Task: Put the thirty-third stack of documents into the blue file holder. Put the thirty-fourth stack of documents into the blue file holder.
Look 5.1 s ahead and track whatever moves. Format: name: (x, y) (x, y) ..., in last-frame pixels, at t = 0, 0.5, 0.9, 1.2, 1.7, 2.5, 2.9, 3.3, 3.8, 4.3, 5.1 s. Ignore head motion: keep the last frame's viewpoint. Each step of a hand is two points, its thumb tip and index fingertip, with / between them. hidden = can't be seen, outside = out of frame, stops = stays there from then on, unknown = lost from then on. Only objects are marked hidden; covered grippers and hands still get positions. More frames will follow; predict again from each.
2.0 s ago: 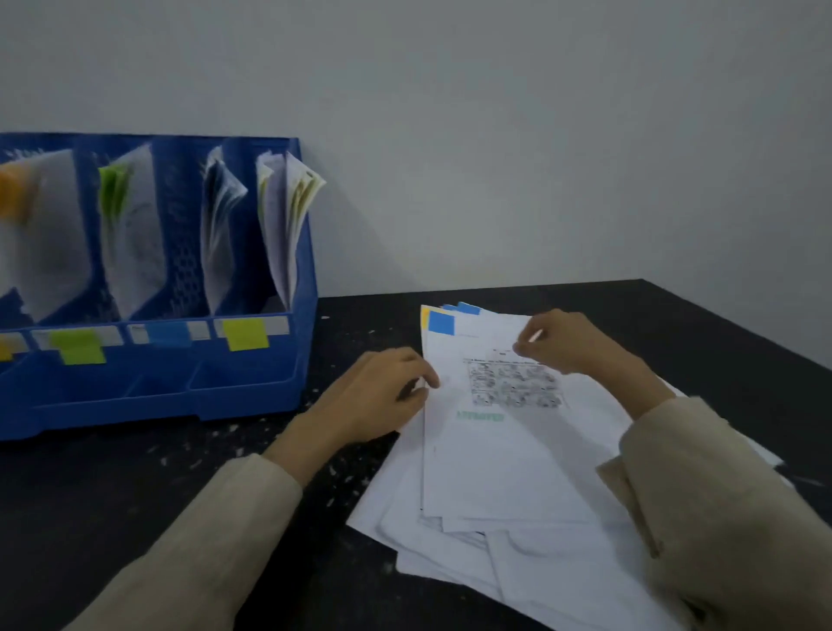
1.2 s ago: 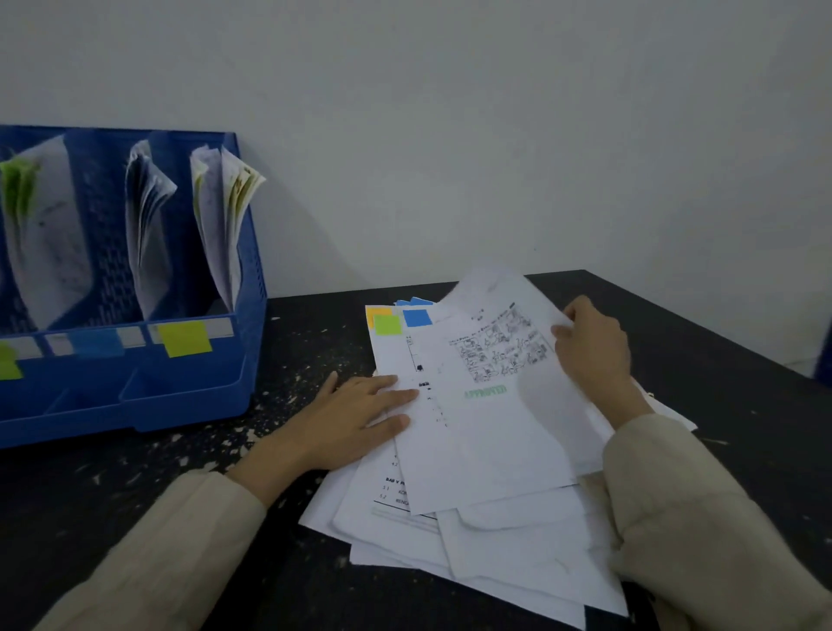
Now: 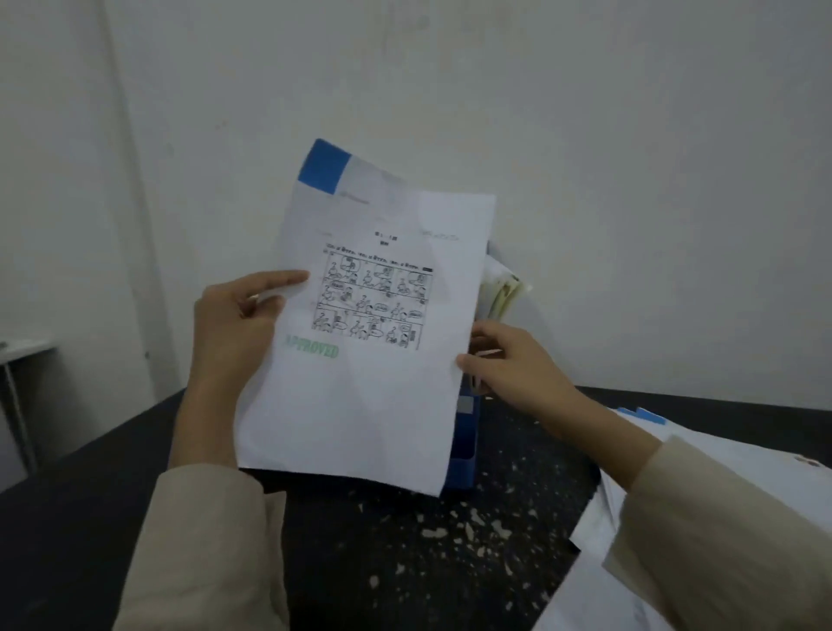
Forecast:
white comic sheet with blue tab and APPROVED stamp: (367, 325) (319, 295) (330, 237) (405, 252) (444, 279) (422, 300) (428, 311) (423, 311) (427, 309) (421, 307) (419, 313)
left hand: (279, 298)/(303, 270) (217, 289)/(239, 245) (247, 257)/(258, 214) (362, 284)/(372, 242) (402, 326)/(414, 291) (388, 341)/(390, 304) (400, 365)/(407, 370) (407, 364)/(405, 384) (413, 340)/(411, 334) (407, 344)/(406, 364) (416, 355)/(423, 358)
right hand: (455, 351)/(446, 332) (405, 347)/(414, 301) (411, 341)/(418, 307) (411, 342)/(418, 306) (423, 342)/(425, 302) (424, 347)/(426, 303) (423, 347)/(426, 304) (422, 354)/(418, 324) (420, 352)/(421, 313) (428, 330)/(421, 321) (414, 344)/(444, 292)

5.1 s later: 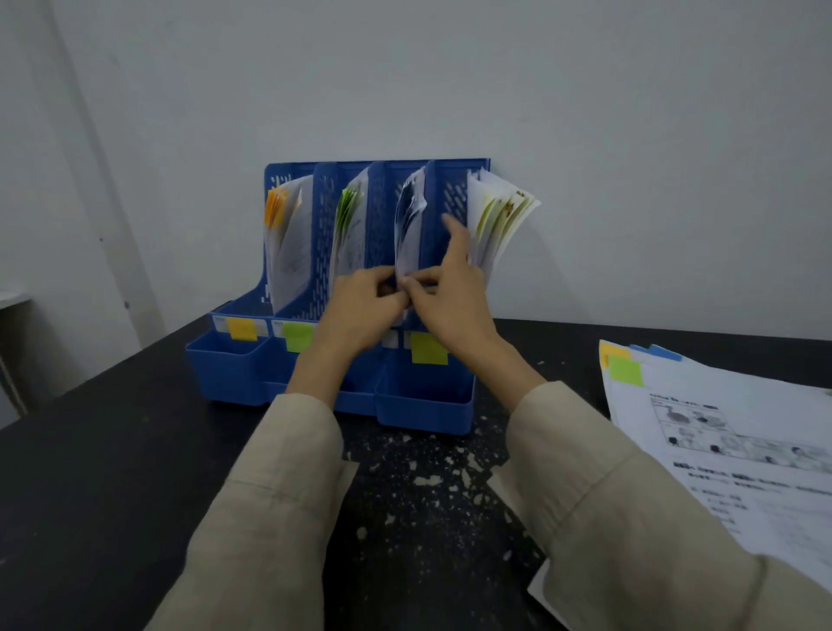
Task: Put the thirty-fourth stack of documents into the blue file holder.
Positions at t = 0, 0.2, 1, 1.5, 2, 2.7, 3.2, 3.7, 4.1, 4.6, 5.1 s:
white comic sheet with blue tab and APPROVED stamp: (410, 241) (426, 233) hidden hidden hidden hidden hidden hidden hidden hidden hidden
white illustrated worksheet with green tab: (734, 462) (734, 462) (734, 462) outside outside (514, 247) (273, 231) (196, 235) (224, 175) (348, 183) (354, 211)
left hand: (407, 290)/(415, 294) (408, 252)/(403, 246) (703, 514)/(686, 485) (702, 523)/(699, 478) (672, 442)/(649, 375) (416, 219)/(433, 211) (146, 207)/(155, 211) (47, 220)/(58, 219) (88, 168)/(110, 184) (307, 218)/(318, 185) (268, 272)/(284, 265)
right hand: (405, 278)/(439, 215) (452, 272)/(442, 262) outside outside outside (628, 258)/(620, 258) (382, 229)/(377, 214) (311, 278)/(308, 233) (324, 282)/(342, 240) (312, 205)/(345, 191) (418, 176)/(412, 175)

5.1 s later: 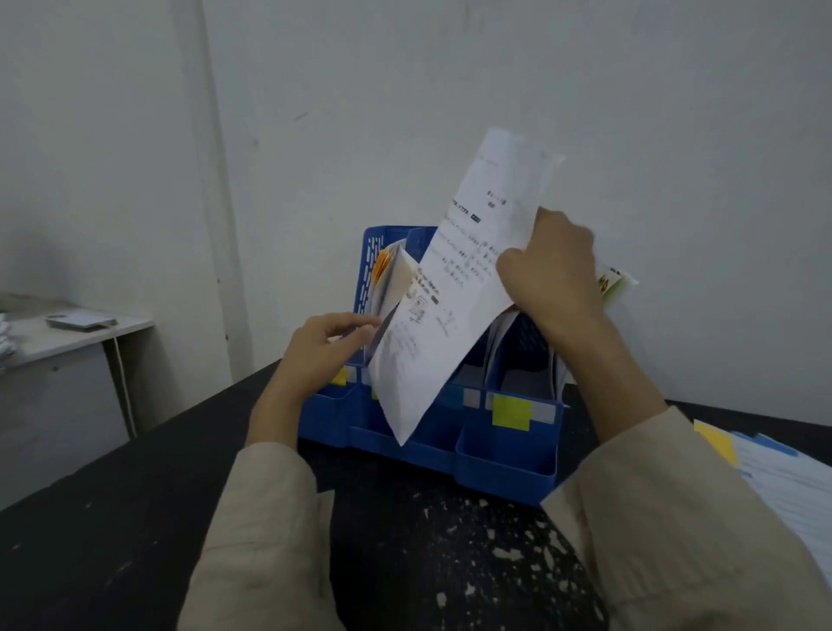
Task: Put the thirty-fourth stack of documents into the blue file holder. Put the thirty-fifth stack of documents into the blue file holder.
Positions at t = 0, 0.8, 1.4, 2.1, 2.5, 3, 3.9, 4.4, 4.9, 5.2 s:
white illustrated worksheet with green tab: (455, 280) (432, 288) (433, 298) (445, 281) (449, 261) (474, 275) (449, 300) (442, 294) (439, 303) (440, 302)
left hand: (368, 326)/(381, 320) (380, 330)/(375, 322) (374, 327)/(371, 321) (373, 326)/(375, 326) (373, 325)/(373, 325) (374, 327)/(371, 321) (375, 325)/(375, 325) (372, 325)/(377, 324) (368, 311)/(376, 306) (454, 278)/(463, 269)
right hand: (520, 254)/(518, 254) (472, 210)/(462, 178) (433, 272)/(439, 206) (445, 241)/(439, 223) (460, 207)/(455, 192) (437, 271)/(432, 249) (415, 355)/(412, 356) (423, 321)/(429, 328) (445, 309)/(438, 314) (589, 364)/(569, 353)

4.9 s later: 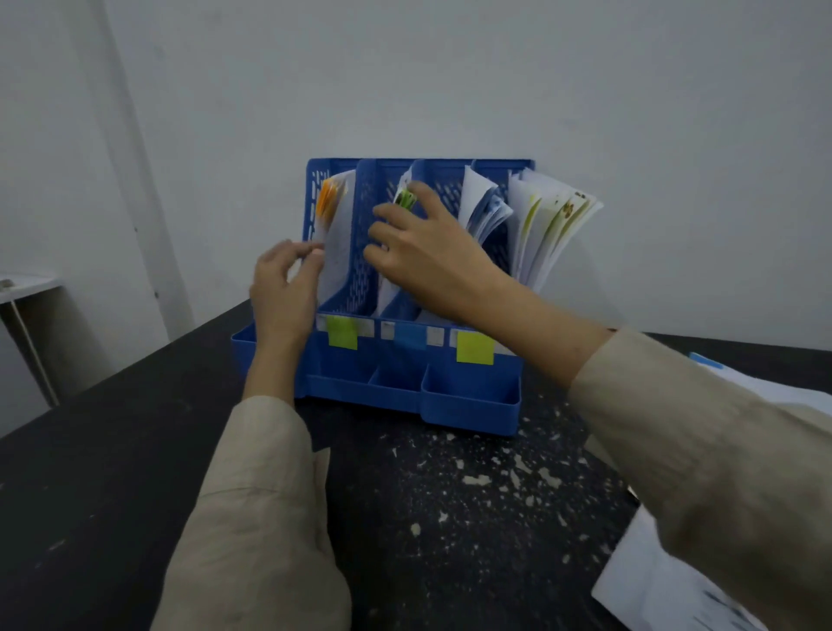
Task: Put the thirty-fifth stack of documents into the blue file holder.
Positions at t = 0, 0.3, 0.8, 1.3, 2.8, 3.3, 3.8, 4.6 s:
white text sheet with orange tab: (780, 394) (780, 394) (780, 394) (780, 394) (469, 263) (295, 199) (269, 285) (180, 243)
left hand: (319, 250)/(328, 245) (414, 205)/(424, 196) (687, 446)/(695, 427) (689, 499)/(687, 469) (405, 229)/(414, 214) (216, 228)/(215, 206) (158, 230)/(187, 268) (35, 183)/(88, 232)
right hand: (406, 243)/(398, 251) (555, 293)/(536, 284) (831, 429)/(819, 408) outside (588, 134)/(610, 42) outside/(304, 37) (275, 67)/(309, 117) (292, 256)/(311, 203)

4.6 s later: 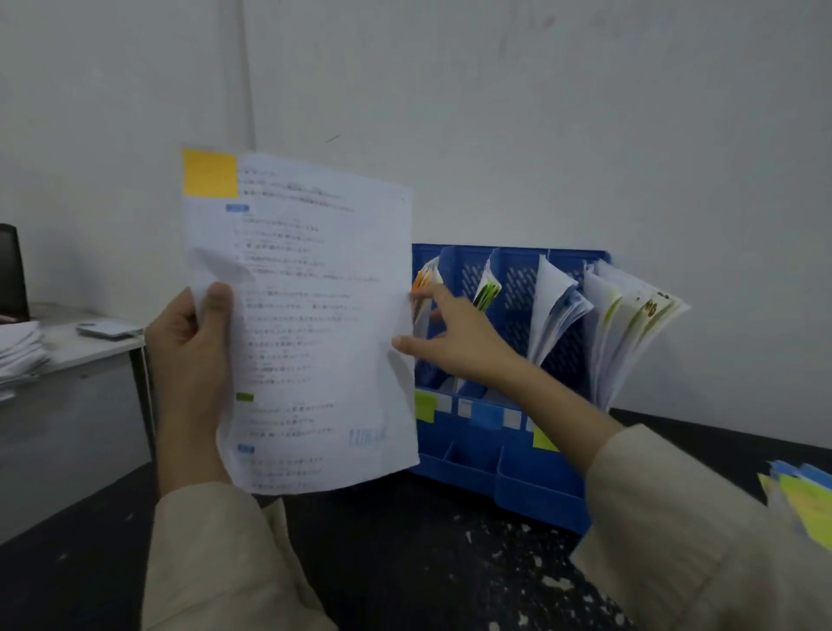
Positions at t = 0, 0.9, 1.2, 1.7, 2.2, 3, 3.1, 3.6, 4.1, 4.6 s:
white text sheet with orange tab: (309, 325) (267, 257) (280, 270) (347, 276) (394, 296) (397, 293) (398, 297) (417, 317) (427, 314) (421, 319)
left hand: (223, 279)/(243, 313) (266, 260)/(268, 252) (280, 277)/(263, 253) (358, 305)/(361, 288) (380, 338)/(391, 336) (369, 337)/(358, 370) (373, 340)/(362, 371) (398, 354)/(403, 353) (357, 370)/(358, 359) (358, 371)/(363, 361)
right hand: (390, 337)/(407, 290) (337, 360)/(364, 290) (383, 339)/(392, 292) (412, 283)/(412, 253) (394, 216)/(381, 213) (386, 210)/(407, 240) (382, 222)/(398, 208) (399, 297)/(399, 270) (421, 331)/(425, 329) (405, 344)/(408, 337)

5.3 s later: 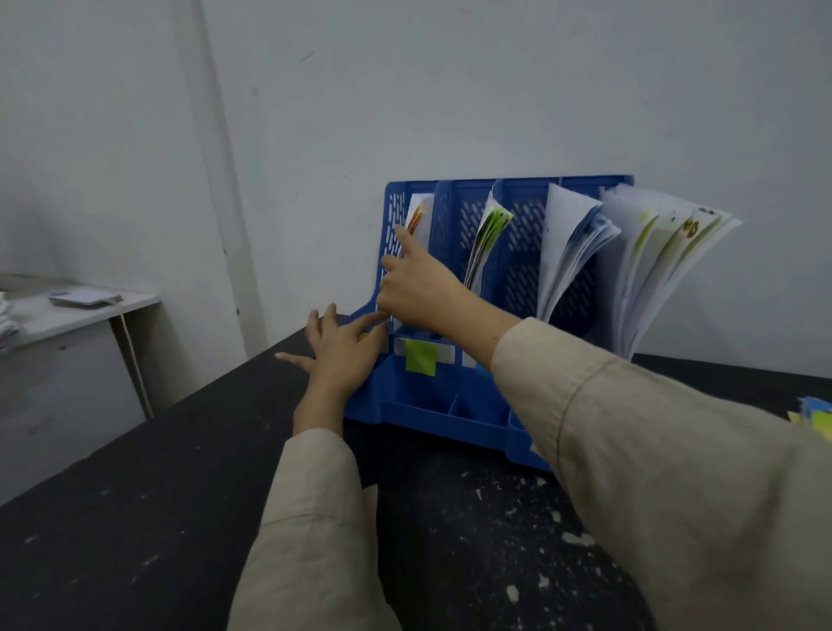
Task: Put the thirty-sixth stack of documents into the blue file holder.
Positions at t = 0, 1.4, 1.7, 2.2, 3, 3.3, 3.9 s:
white text sheet with orange tab: (411, 254) (460, 268) hidden hidden hidden hidden hidden
left hand: (380, 318)/(386, 310) outside/(825, 441) outside outside outside outside outside
right hand: (399, 299)/(402, 295) outside outside outside outside outside outside

